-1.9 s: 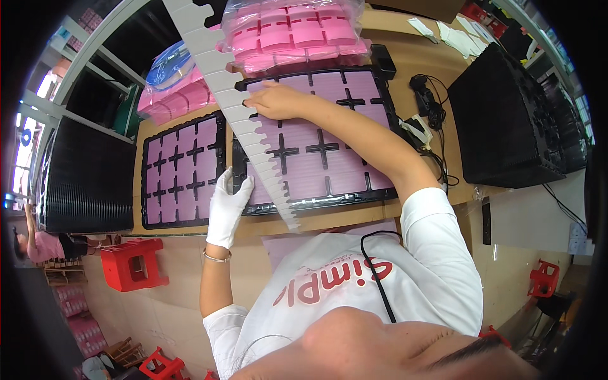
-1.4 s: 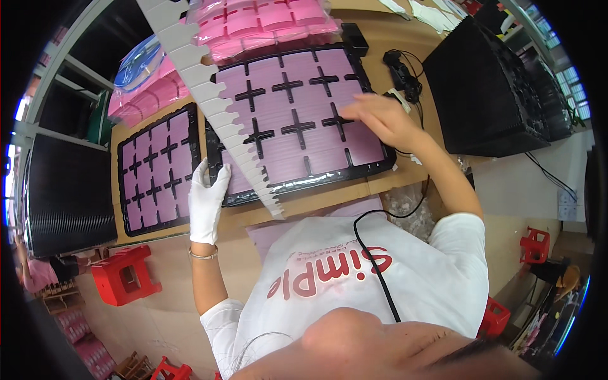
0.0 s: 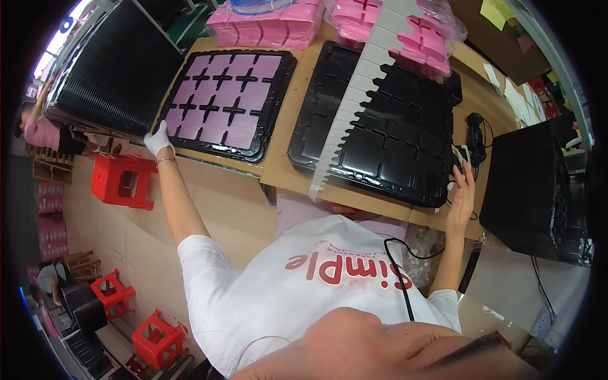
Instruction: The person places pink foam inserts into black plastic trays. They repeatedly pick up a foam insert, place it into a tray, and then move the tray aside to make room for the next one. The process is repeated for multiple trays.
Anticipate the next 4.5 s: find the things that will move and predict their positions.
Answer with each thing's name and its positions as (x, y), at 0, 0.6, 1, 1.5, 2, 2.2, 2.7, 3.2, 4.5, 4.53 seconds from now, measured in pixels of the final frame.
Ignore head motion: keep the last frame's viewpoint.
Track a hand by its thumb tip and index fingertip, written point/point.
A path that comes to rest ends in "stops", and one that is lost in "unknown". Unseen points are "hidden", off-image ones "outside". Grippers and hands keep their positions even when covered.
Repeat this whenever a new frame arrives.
long white strip of adhesive tabs: (359, 90) (359, 90) (345, 97) (284, 83) (289, 64) (273, 74) (268, 89) (259, 87) (290, 86) (290, 86)
left hand: (161, 122)/(150, 125) (264, 147)/(265, 128) (338, 149)/(335, 149) (312, 121)/(312, 121) (305, 115)/(305, 116) (299, 109)/(299, 113) (266, 123)/(268, 127) (268, 133)/(266, 128) (300, 129)/(292, 126) (302, 125)/(293, 124)
right hand: (463, 188)/(456, 168) (443, 182)/(436, 162) (358, 177)/(352, 158) (344, 186)/(346, 178) (343, 53)/(344, 54) (344, 65)/(336, 66) (333, 182)/(333, 175) (331, 158)/(326, 153) (323, 146)/(324, 142) (322, 143)/(324, 139)

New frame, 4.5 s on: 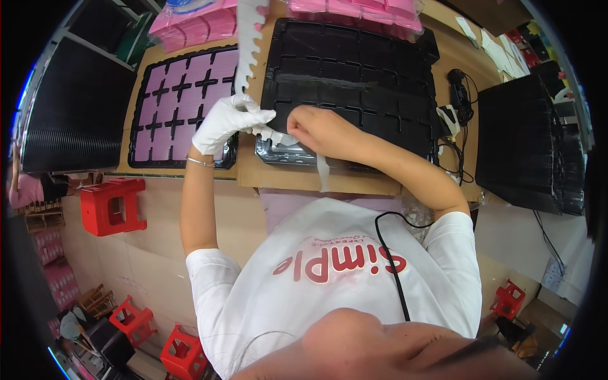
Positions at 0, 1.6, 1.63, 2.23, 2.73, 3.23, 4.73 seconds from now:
long white strip of adhesive tabs: (243, 81) (282, 75) (284, 75) (254, 66) (318, 69) (271, 45) (297, 51)
left hand: (268, 117)/(259, 118) (265, 105)/(265, 103) (266, 106)/(265, 104) (266, 99)/(263, 108) (317, 105)/(315, 105) (337, 109)/(336, 105) (382, 131)/(374, 134)
right hand: (293, 132)/(295, 127) (294, 33)/(298, 30) (294, 34)/(298, 30) (297, 37)/(299, 35) (336, 116)/(335, 114) (372, 124)/(376, 120) (386, 149)/(385, 146)

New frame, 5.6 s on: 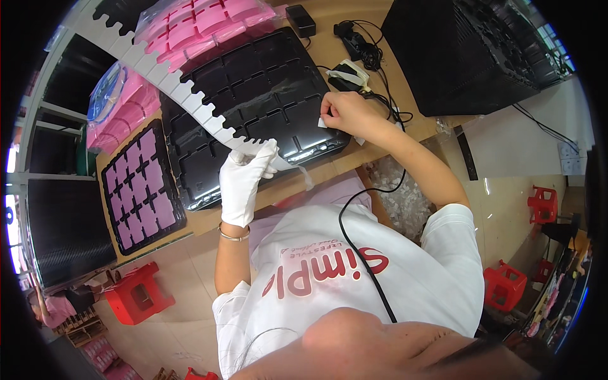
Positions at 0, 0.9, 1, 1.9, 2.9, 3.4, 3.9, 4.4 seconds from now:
pink foam insert: hidden hidden hidden hidden (189, 23) (172, 13) (184, 27) (223, 90)
long white strip of adhesive tabs: (188, 100) (187, 104) (184, 108) (151, 158) (131, 134) stops
left hand: (271, 145)/(268, 146) (268, 149)/(264, 148) (268, 149)/(264, 148) (261, 209)/(256, 206) (214, 264)/(204, 247) (169, 77)/(188, 75) (146, 72)/(175, 55) (182, 141)/(166, 133)
right hand: (323, 119)/(326, 114) (323, 117)/(327, 112) (323, 116)/(327, 111) (441, 174)/(446, 170) (219, 27)/(219, 23) outside (243, 5)/(236, 9) (302, 87)/(310, 65)

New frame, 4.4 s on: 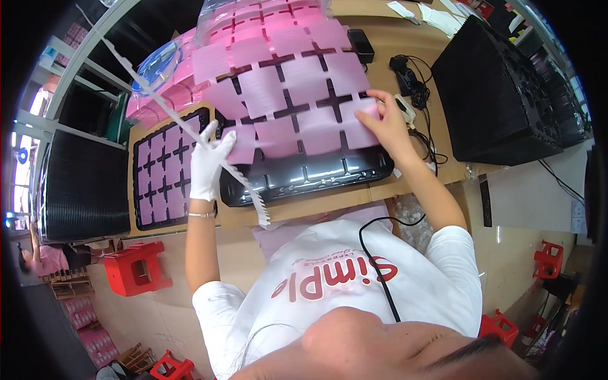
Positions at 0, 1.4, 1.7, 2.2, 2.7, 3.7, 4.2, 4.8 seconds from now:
black plastic tray: (302, 166) (302, 166) (302, 166) (302, 166) (297, 128) (158, 155) (166, 175) (166, 175)
pink foam insert: (289, 100) (304, 125) (301, 125) (301, 125) (298, 127) (157, 154) (166, 175) (166, 175)
left hand: (233, 137)/(216, 124) (243, 104)/(238, 92) (239, 98)/(232, 91) (245, 191)/(251, 174) (237, 187)/(236, 184) (120, 205)/(116, 202) (189, 193)/(176, 180) (212, 194)/(203, 180)
right hand: (356, 113)/(367, 94) (335, 80)/(335, 70) (338, 76)/(338, 67) (378, 165)/(369, 153) (380, 163)/(372, 153) (427, 139)/(420, 111) (408, 146)/(405, 116) (373, 155)/(359, 128)

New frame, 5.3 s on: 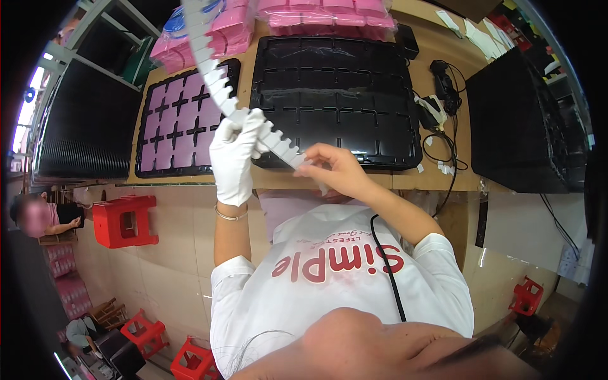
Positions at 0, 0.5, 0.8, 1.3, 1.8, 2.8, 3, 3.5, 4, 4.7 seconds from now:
long white strip of adhesive tabs: (220, 93) (191, 93) (216, 74) (221, 70) (211, 93) (205, 106) (202, 103) (201, 97) (223, 62) (236, 54)
left hand: (258, 116)/(259, 118) (239, 116)/(240, 117) (260, 114)/(260, 113) (264, 116)/(265, 121) (250, 119)/(252, 120) (250, 142)/(248, 149) (255, 143)/(252, 147) (265, 136)/(260, 130) (276, 113)/(276, 113) (283, 120)/(280, 122)
right hand: (303, 170)/(300, 157) (296, 147)/(295, 143) (278, 50)/(279, 47) (281, 52)/(285, 49) (297, 125)/(293, 125) (274, 138)/(278, 131) (277, 138)/(278, 133) (287, 132)/(281, 135) (337, 104)/(338, 100) (383, 58)/(388, 56)

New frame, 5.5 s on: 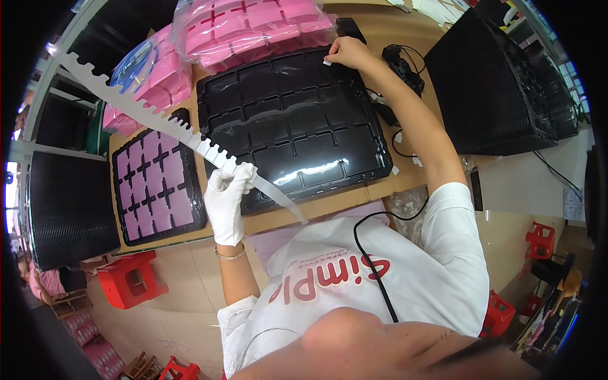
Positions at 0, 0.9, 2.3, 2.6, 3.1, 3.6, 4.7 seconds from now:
long white strip of adhesive tabs: (169, 127) (202, 113) (227, 105) (208, 122) (183, 153) (176, 158) (175, 111)
left hand: (245, 168)/(243, 168) (278, 168)/(272, 168) (309, 160)/(306, 163) (293, 180)/(286, 173) (266, 200)/(261, 196) (256, 214)/(250, 209) (249, 57)/(244, 54)
right hand: (328, 61)/(333, 57) (371, 113)/(362, 111) (361, 155)/(366, 149) (452, 178)/(453, 178) (430, 193)/(431, 192) (387, 208)/(390, 204) (272, 30)/(266, 20)

